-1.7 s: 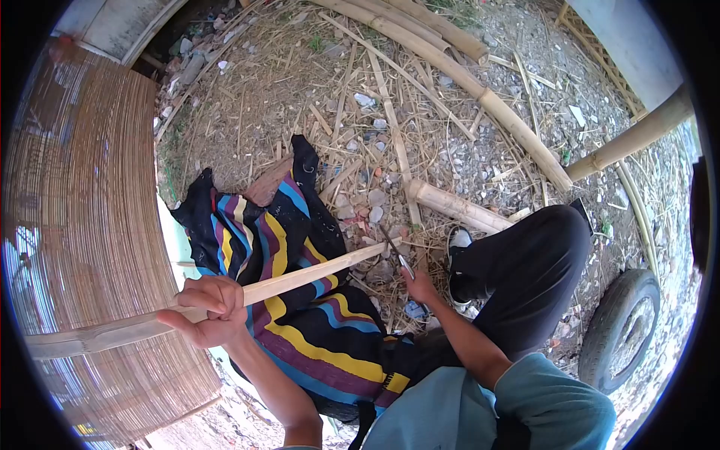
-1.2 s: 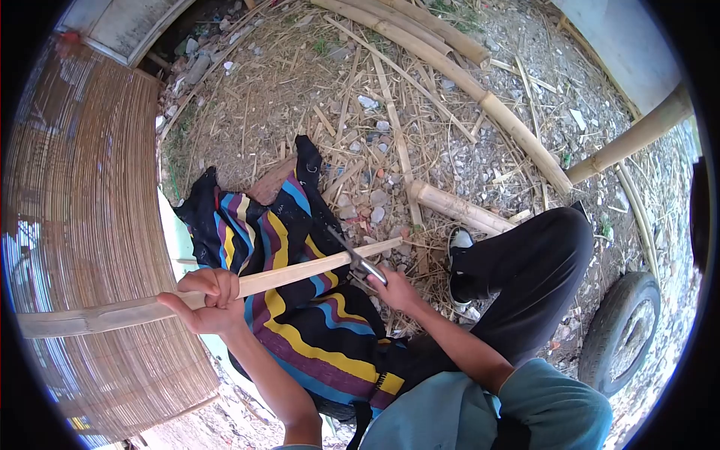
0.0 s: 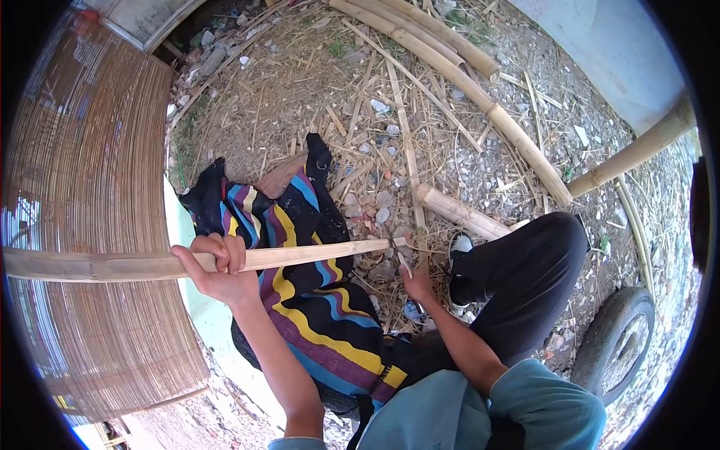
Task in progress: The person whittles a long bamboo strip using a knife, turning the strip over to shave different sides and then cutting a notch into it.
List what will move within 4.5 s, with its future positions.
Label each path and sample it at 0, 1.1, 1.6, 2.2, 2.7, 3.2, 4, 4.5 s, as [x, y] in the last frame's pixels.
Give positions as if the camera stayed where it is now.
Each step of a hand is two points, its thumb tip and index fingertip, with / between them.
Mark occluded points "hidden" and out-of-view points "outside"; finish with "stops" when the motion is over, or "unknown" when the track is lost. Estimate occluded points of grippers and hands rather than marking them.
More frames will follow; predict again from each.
long flat bamboo strip: [268, 258] [275, 248] [274, 247] [278, 237] [282, 230] [284, 234] stops
metal-handled knife: [402, 259] [378, 257] [370, 263] [367, 256] [393, 249] [384, 248] [413, 256] [406, 249]
left hand: [168, 248]/[215, 260] [166, 269]/[213, 240] [167, 255]/[211, 243] [170, 229]/[205, 230] [171, 221]/[203, 220] [166, 228]/[196, 223] [166, 224]/[198, 219] [168, 223]/[199, 217]
right hand: [401, 265]/[406, 276] [383, 264]/[384, 277] [378, 272]/[382, 280] [373, 267]/[378, 272] [392, 256]/[395, 272] [386, 255]/[392, 266] [409, 260]/[414, 273] [405, 251]/[402, 268]

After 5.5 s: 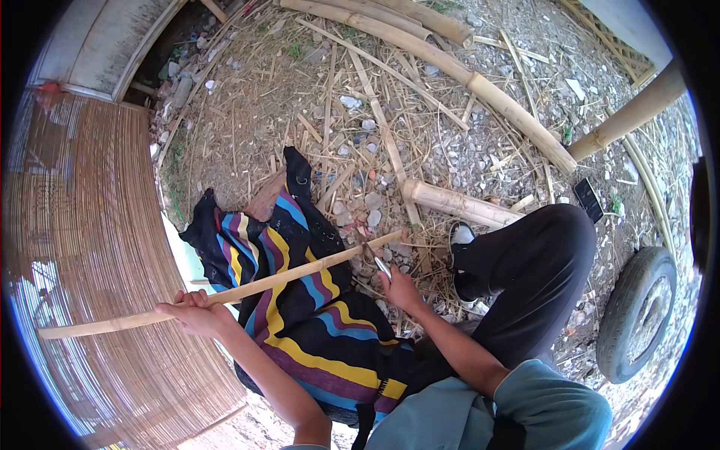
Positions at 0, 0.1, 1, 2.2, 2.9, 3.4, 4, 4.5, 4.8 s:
long flat bamboo strip: [262, 285] [262, 284] [256, 288] [171, 184] hidden hidden [108, 254] [175, 280] [207, 291]
metal-handled knife: [378, 260] [376, 259] [409, 253] [410, 223] [452, 197] [460, 214] [476, 216] [480, 221] [489, 219]
left hand: [154, 306]/[180, 290] [154, 306]/[179, 291] [155, 306]/[181, 293] [311, 237]/[305, 224] [110, 252]/[108, 231] unknown
right hand: [380, 270]/[391, 272] [379, 271]/[389, 274] [402, 259]/[409, 264] [415, 225]/[411, 241] [473, 174]/[446, 206] [480, 192]/[451, 221] [496, 196]/[468, 220] [500, 198]/[471, 221] [506, 198]/[478, 218]

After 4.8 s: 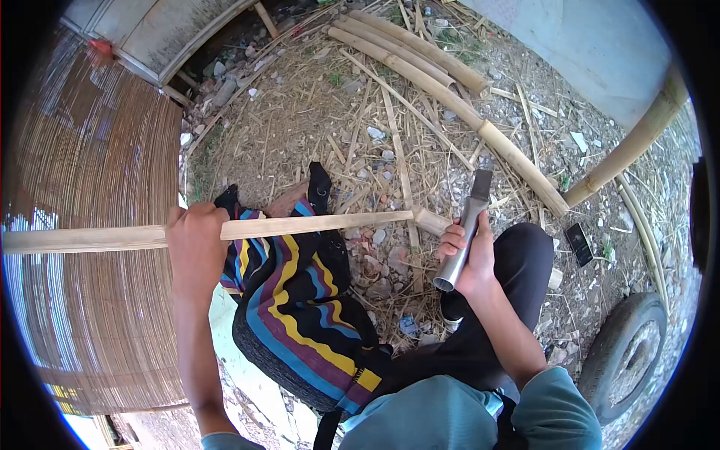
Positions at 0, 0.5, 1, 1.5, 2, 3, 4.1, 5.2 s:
long flat bamboo strip: [241, 229] [246, 246] [247, 243] [240, 247] [211, 212] [249, 124] [194, 203] [211, 241]
metal-handled knife: [469, 222] [466, 221] [464, 220] [464, 220] [436, 206] [362, 200] [364, 265] [390, 283]
left hand: [220, 227]/[222, 225] [234, 251]/[234, 240] [240, 251]/[239, 233] [231, 256]/[230, 236] [272, 226]/[271, 222] [278, 192]/[276, 187] [224, 219]/[235, 213] [222, 246]/[217, 224]

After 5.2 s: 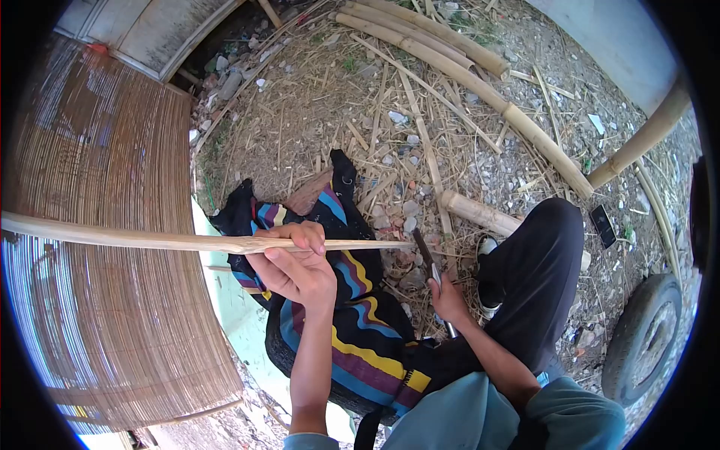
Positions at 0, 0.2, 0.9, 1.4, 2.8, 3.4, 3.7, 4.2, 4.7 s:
long flat bamboo strip: [253, 244] [262, 230] [284, 245] [291, 243] [293, 243] [290, 245] [291, 249] [296, 247] [298, 244]
metal-handled knife: [434, 273] [392, 257] [369, 265] [423, 260] [407, 254] [396, 262] [408, 258] [414, 255] [407, 252]
left hand: [268, 249]/[260, 222] [254, 233]/[261, 216] [230, 236]/[244, 238] [237, 236]/[249, 234] [221, 222]/[229, 232] [219, 226]/[226, 231] [220, 227]/[226, 233] [220, 229]/[227, 236] [224, 224]/[231, 233]
right hand: [430, 278]/[440, 276] [400, 276]/[411, 269] [375, 281]/[388, 273] [421, 269]/[429, 266] [406, 263]/[415, 260] [400, 272]/[410, 266] [411, 263]/[420, 261] [417, 264]/[425, 262] [409, 260]/[417, 258]

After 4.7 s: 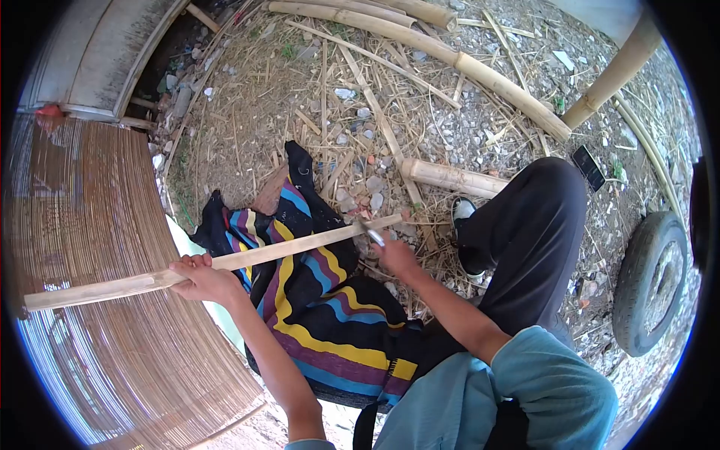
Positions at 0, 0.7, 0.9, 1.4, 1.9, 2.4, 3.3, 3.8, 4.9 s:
long flat bamboo strip: [245, 259] [238, 257] [242, 252] [242, 252] [242, 252] [232, 249] [230, 251] [231, 257] [246, 257]
metal-handled knife: [372, 234] [407, 234] [382, 231] [406, 224] [419, 234] [398, 226] [373, 241] [328, 255] [347, 257]
left hand: [173, 260]/[182, 265] [169, 256]/[182, 263] [169, 252]/[180, 257] [169, 250]/[179, 255] [168, 250]/[177, 254] [170, 255]/[168, 242] [169, 258]/[192, 256] [171, 274]/[193, 254] [177, 278]/[200, 259]
right hand: [376, 242]/[385, 238] [404, 239]/[413, 235] [383, 240]/[394, 237] [406, 231]/[416, 228] [419, 238]/[429, 233] [396, 235]/[406, 234] [374, 253]/[385, 250] [339, 267]/[349, 261] [356, 281]/[351, 251]

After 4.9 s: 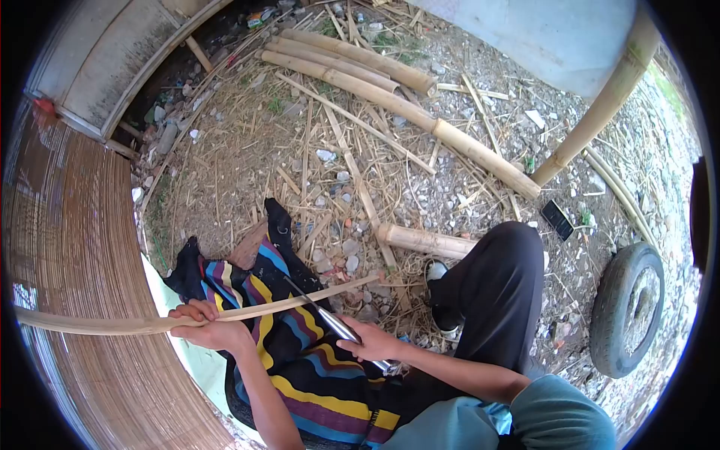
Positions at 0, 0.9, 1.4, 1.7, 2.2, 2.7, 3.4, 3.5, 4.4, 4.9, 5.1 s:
long flat bamboo strip: [236, 315] [234, 314] [233, 315] [234, 322] [225, 325] [224, 324] [220, 320] [221, 320] [224, 323] stops
metal-handled knife: [330, 318] [328, 314] [328, 314] [322, 314] [355, 302] [343, 305] [336, 307] [336, 308] [326, 314] [339, 311] [314, 329]
right hand: [339, 340]/[332, 312] [339, 331]/[338, 317] [339, 331]/[338, 317] [334, 331]/[334, 318] [356, 315]/[365, 310] [347, 320]/[353, 313] [340, 324]/[347, 316] [340, 324]/[347, 317] [337, 332]/[340, 321] [347, 326]/[357, 323] [326, 346]/[333, 334]

